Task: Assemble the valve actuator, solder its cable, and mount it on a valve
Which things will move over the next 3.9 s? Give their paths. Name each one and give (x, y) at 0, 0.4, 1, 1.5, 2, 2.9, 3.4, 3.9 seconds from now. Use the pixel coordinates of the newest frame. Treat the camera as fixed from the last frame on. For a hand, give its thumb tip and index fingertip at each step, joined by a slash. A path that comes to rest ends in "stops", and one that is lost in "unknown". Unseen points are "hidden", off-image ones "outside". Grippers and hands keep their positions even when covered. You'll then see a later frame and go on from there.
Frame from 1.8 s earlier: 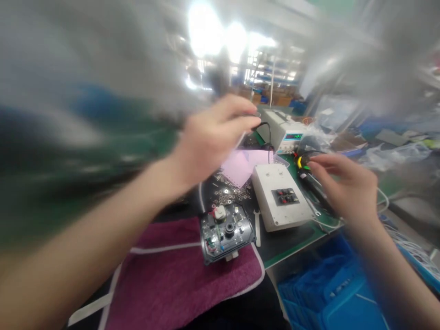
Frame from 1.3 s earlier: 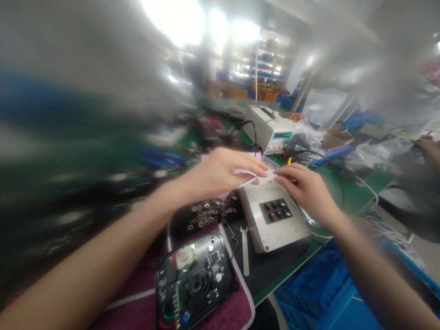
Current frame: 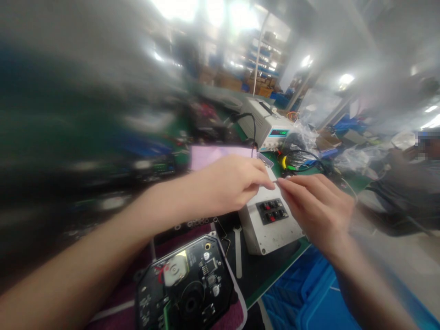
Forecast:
white cable: (271, 182) (271, 187) (263, 194) (263, 196) (273, 197) (265, 194) (264, 196) (268, 193)
left hand: (260, 184)/(277, 192) (260, 200)/(275, 207) (250, 210)/(264, 214) (250, 209)/(259, 213) (250, 200)/(273, 206) (248, 204)/(274, 206) (248, 204)/(273, 207) (253, 201)/(277, 205)
right hand: (286, 191)/(280, 185) (278, 193)/(279, 188) (273, 198)/(271, 196) (274, 203)/(273, 198) (289, 205)/(282, 197) (280, 198)/(279, 197) (280, 203)/(278, 202) (285, 197)/(279, 194)

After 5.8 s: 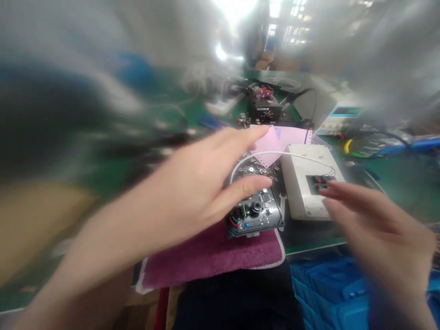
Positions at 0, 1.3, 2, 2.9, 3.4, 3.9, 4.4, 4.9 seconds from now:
black valve actuator with exposed circuit board: (253, 209) (250, 206) (251, 208) hidden hidden (244, 207) (249, 210) (249, 210)
left hand: (258, 181)/(264, 133) (253, 237)/(249, 186) (253, 240)/(248, 185) unknown

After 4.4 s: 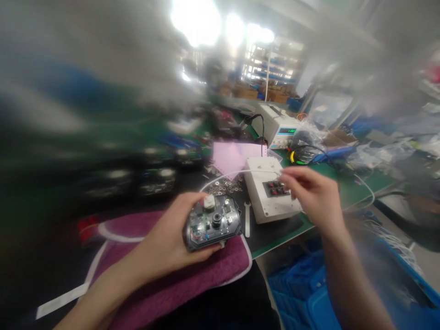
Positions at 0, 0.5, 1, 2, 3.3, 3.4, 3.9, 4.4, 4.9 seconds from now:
left hand: (213, 244)/(209, 200) (214, 244)/(209, 199) (214, 249)/(209, 199) (213, 261)/(206, 205) (213, 239)/(205, 202) (213, 238)/(205, 201) (211, 242)/(206, 201) (214, 249)/(207, 201) (216, 252)/(208, 203)
right hand: (278, 182)/(274, 176) (270, 165)/(275, 167) (277, 168)/(277, 163) (209, 259)/(217, 210) (289, 183)/(279, 182) (285, 168)/(281, 168) (270, 166)/(272, 161) (285, 175)/(286, 169) (210, 253)/(216, 220)

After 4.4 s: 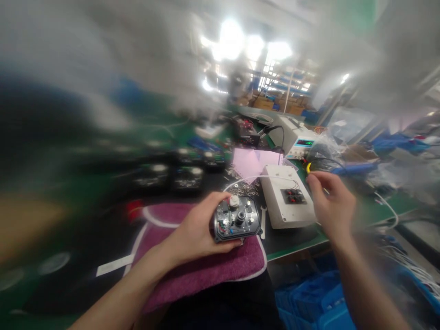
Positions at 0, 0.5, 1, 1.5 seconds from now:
right hand: (305, 183)/(305, 177) (230, 246)/(236, 217) (228, 251)/(233, 226) (227, 253)/(234, 227)

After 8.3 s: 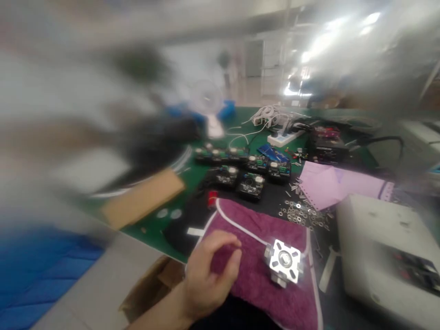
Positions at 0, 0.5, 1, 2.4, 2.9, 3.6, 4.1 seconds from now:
black valve actuator with exposed circuit board: (252, 186) (252, 186) (253, 186) (217, 247) (216, 249) (234, 211) (240, 205)
steel valve with square flange: (283, 261) (283, 261) (283, 261) (255, 194) (252, 196) (257, 190) (268, 191)
left hand: (236, 250)/(237, 239) (218, 203)/(218, 191) (252, 199)/(260, 171) (210, 273)/(230, 229) (213, 267)/(232, 226) (233, 230)/(241, 197) (237, 231)/(250, 191)

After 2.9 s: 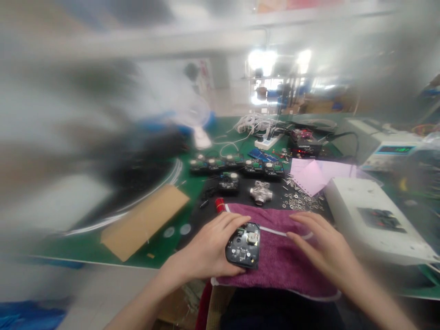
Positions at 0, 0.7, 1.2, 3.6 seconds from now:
black valve actuator with exposed circuit board: (243, 246) (247, 210) (251, 203) (252, 205)
steel valve with square flange: (261, 192) (260, 189) (269, 188) (273, 194)
left hand: (241, 265)/(252, 222) (249, 228)/(251, 196) (252, 228)/(256, 190) (149, 290)/(147, 280)
right hand: (294, 234)/(291, 220) (256, 191)/(261, 181) (271, 182)/(273, 180) unknown

